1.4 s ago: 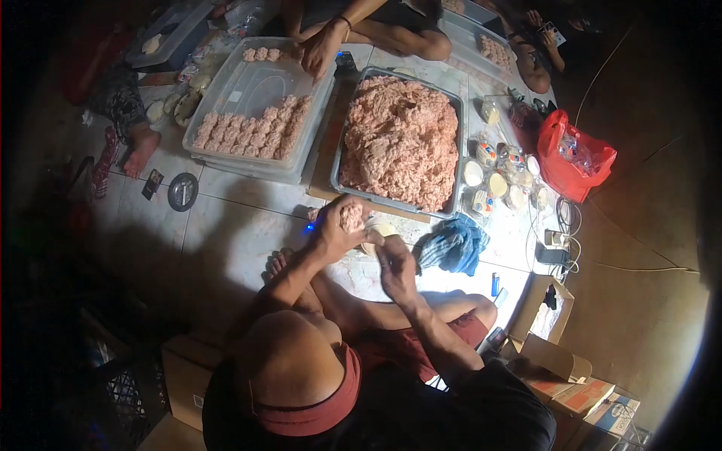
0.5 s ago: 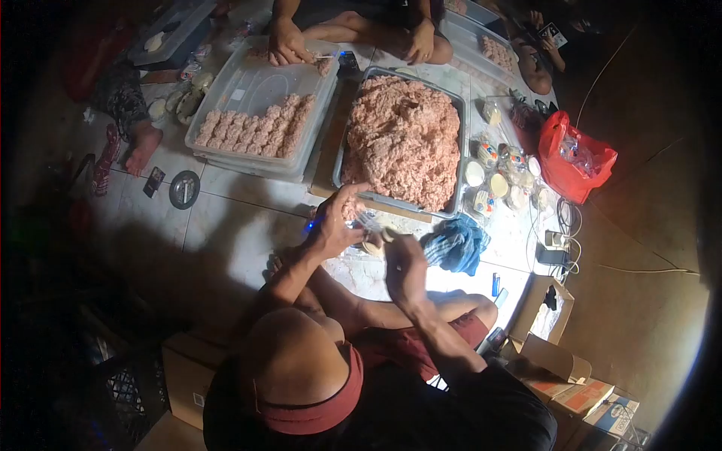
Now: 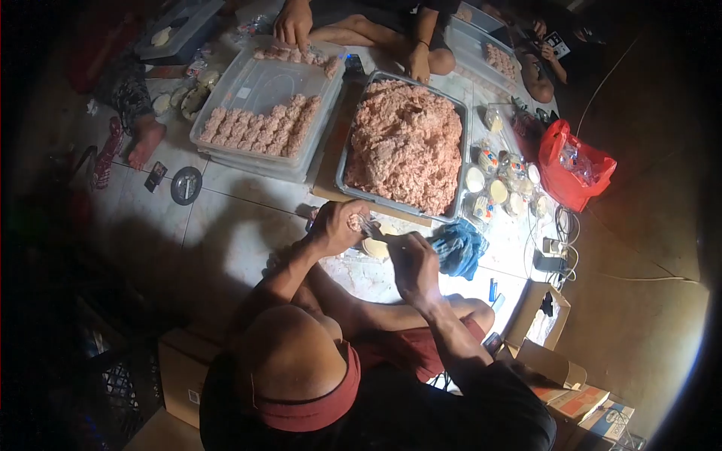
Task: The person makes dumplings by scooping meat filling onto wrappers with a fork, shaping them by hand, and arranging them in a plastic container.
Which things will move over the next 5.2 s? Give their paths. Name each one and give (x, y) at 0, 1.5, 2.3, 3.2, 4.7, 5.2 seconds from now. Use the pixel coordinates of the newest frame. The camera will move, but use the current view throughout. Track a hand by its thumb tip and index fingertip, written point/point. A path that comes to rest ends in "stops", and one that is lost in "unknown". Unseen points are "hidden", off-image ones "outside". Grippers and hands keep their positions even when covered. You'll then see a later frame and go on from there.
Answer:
metal fork: (381, 236) (430, 189) hidden hidden (458, 184) (440, 177)
meat dumpling: (357, 222) (267, 198) (222, 190) (267, 101) hidden hidden
meat dumpling: (312, 213) (324, 214) (270, 100) hidden hidden hidden
left hand: (372, 231)/(368, 212) (287, 208)/(276, 199) (224, 187)/(236, 186) (158, 135)/(187, 121) (376, 249)/(378, 243) (385, 249)/(383, 238)
right hand: (394, 246)/(392, 242) (321, 229)/(319, 220) (277, 100)/(267, 99) (266, 108)/(254, 101) (472, 191)/(470, 189) (457, 182)/(452, 180)

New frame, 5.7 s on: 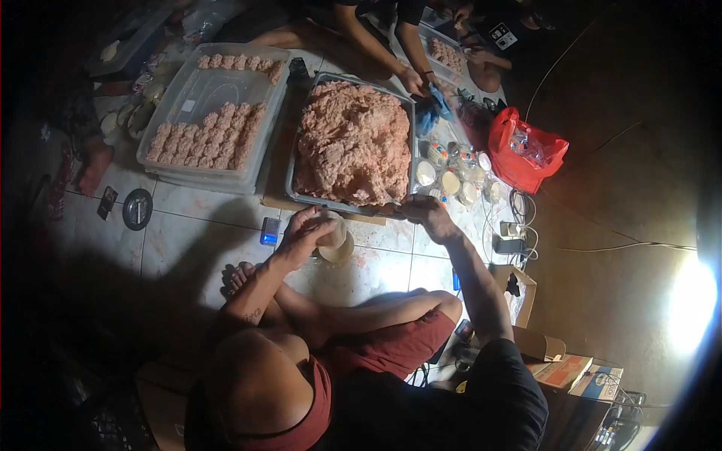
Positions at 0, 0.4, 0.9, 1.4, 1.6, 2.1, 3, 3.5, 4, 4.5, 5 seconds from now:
metal fork: (389, 209) (416, 173) (367, 191) (345, 218) (345, 219) (339, 213) (330, 197) (338, 238) (344, 239) (347, 231) (331, 241)
meat dumpling in round wrapper: (331, 231) (350, 194) (345, 186) (303, 205) (320, 225) (297, 213) (321, 230) (296, 220) (297, 217) (297, 223) (304, 219)
left hand: (331, 224)/(334, 217) (313, 168)/(353, 174) (290, 165)/(346, 164) (267, 177)/(318, 178) (287, 186)/(337, 205) (259, 184)/(315, 188) (288, 189)/(325, 190) (323, 229)/(311, 215) (330, 235)/(305, 215) (322, 243)/(300, 205) (328, 240)/(313, 212)
right hand: (405, 213)/(401, 213) (421, 181)/(416, 179) (382, 201)/(375, 195) (378, 232)/(366, 226) (374, 221)/(362, 213) (366, 231)/(360, 226) (331, 229)/(326, 229) (342, 245)/(334, 250) (350, 253)/(340, 256) (355, 243)/(348, 243) (335, 251)/(330, 246)

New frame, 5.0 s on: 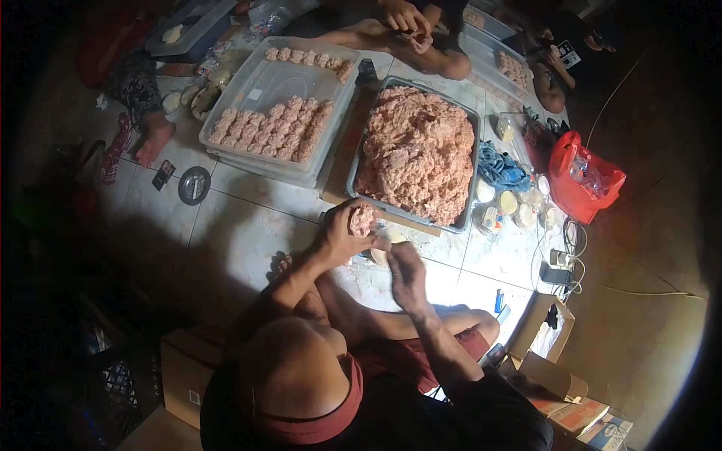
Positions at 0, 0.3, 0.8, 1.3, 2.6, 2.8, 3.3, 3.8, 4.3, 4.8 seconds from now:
metal fork: (385, 245) (379, 254) (381, 256) (423, 232) (395, 233) (383, 235) (445, 228) (426, 205) (391, 228) (442, 239)
meat dumpling in round wrapper: (361, 220) (363, 226) (370, 234) (363, 228) (363, 218) (364, 221) (332, 216) (361, 219) (359, 212) (316, 211)
left hand: (382, 243)/(371, 214) (384, 248)/(375, 225) (394, 254)/(376, 236) (383, 251)/(380, 222) (380, 237)/(373, 213) (381, 234)/(370, 217) (360, 231)/(345, 225) (383, 241)/(373, 218) (382, 230)/(375, 209) (330, 230)/(322, 207)
right hand: (387, 255)/(383, 249) (379, 269)/(373, 271) (379, 262)/(377, 262) (431, 249)/(427, 246) (409, 248)/(408, 248) (403, 252)/(402, 248) (457, 242)/(454, 239) (440, 223)/(438, 223) (408, 244)/(404, 241) (453, 261)/(451, 254)

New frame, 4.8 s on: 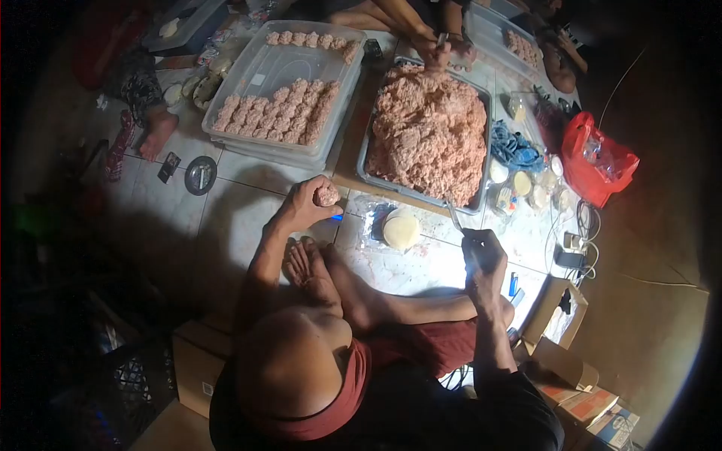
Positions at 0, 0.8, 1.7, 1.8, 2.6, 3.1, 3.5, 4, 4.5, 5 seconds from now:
metal fork: (457, 221) (456, 239) (452, 234) (461, 231) (455, 172) (456, 186) (407, 214) (429, 192) (470, 163) (438, 189)
meat dumpling in round wrapper: (326, 195) (337, 202) stops
meat dumpling in round wrapper: hidden hidden hidden hidden (407, 226) (410, 190) (401, 189) (411, 195) (406, 188) (415, 200)
left hand: (341, 214)/(332, 191) (351, 214)/(343, 190) (332, 193)/(320, 182) (350, 202)/(339, 190) (407, 244)/(402, 235) (367, 157)/(417, 169) (359, 156)/(413, 161) (381, 149)/(431, 169) (379, 136)/(434, 156) (380, 148)/(435, 162)
right hand: (468, 244)/(467, 237) (469, 263)/(467, 256) (464, 253)/(464, 247) (473, 246)/(472, 241) (467, 179)/(464, 182) (468, 199)/(468, 190) (417, 226)/(417, 226) (449, 209)/(447, 205) (483, 170)/(481, 173) (446, 189)/(444, 191)

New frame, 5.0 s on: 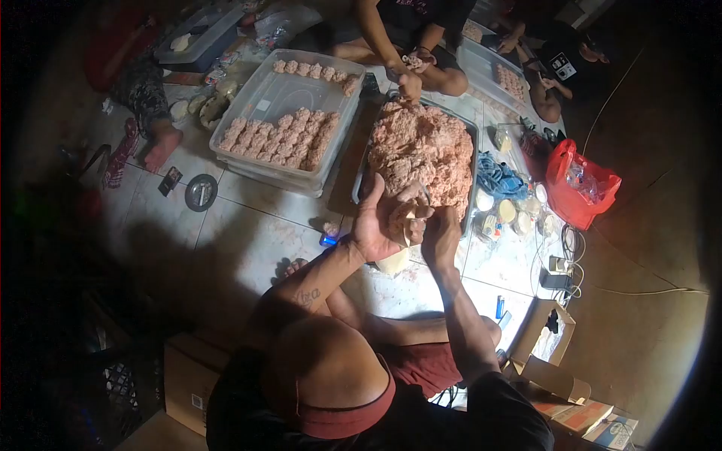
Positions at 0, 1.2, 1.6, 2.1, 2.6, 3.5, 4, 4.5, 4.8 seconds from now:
metal fork: (426, 214) (440, 230) (412, 243) (410, 249) (458, 211) (410, 238) (403, 243) (398, 250) (412, 247)
meat dumpling in round wrapper: (406, 222) (409, 245) (391, 243) (393, 238) (372, 238) (382, 224) (383, 228) (380, 229) (370, 228)
left hand: (376, 175)/(425, 188) (391, 205)/(413, 203) (390, 214)/(398, 216) (364, 215)/(382, 201) (394, 244)/(391, 236) (393, 226)/(392, 222) (405, 245)/(394, 228) (398, 243)/(389, 224) (390, 241)/(382, 222)
right hand: (434, 215)/(432, 216) (422, 248)/(419, 239) (413, 252)/(409, 259) (400, 247)/(395, 248) (463, 220)/(461, 217) (427, 250)/(421, 243) (408, 252)/(406, 252) (398, 259)/(392, 261) (416, 261)/(410, 260)

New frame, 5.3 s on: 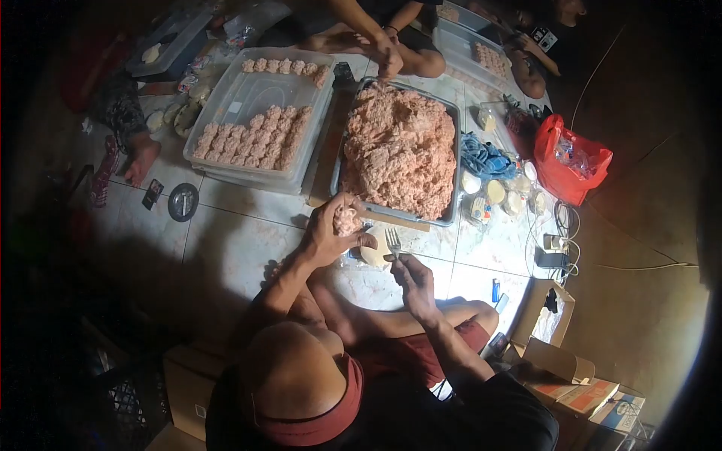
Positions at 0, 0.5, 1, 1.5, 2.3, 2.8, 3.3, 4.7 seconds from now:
metal fork: (395, 246) (392, 241) (406, 205) (417, 173) (389, 230) (381, 231) (399, 236) (406, 236)
meat dumpling in round wrapper: (347, 220) (355, 226) (355, 240) (364, 239) (364, 227) stops
left hand: (377, 237)/(359, 210) (375, 245)/(365, 222) (368, 270)/(364, 245) (379, 267)/(367, 238) (386, 235)/(378, 220) (384, 234)/(373, 212) (382, 241)/(376, 222) (380, 240)/(371, 220)
right hand: (397, 263)/(389, 260) (414, 253)/(407, 244) (440, 231)/(436, 226) (428, 189)/(425, 184) (413, 244)/(408, 240) (404, 245)/(399, 243) (421, 248)/(420, 247) (418, 248)/(419, 250)

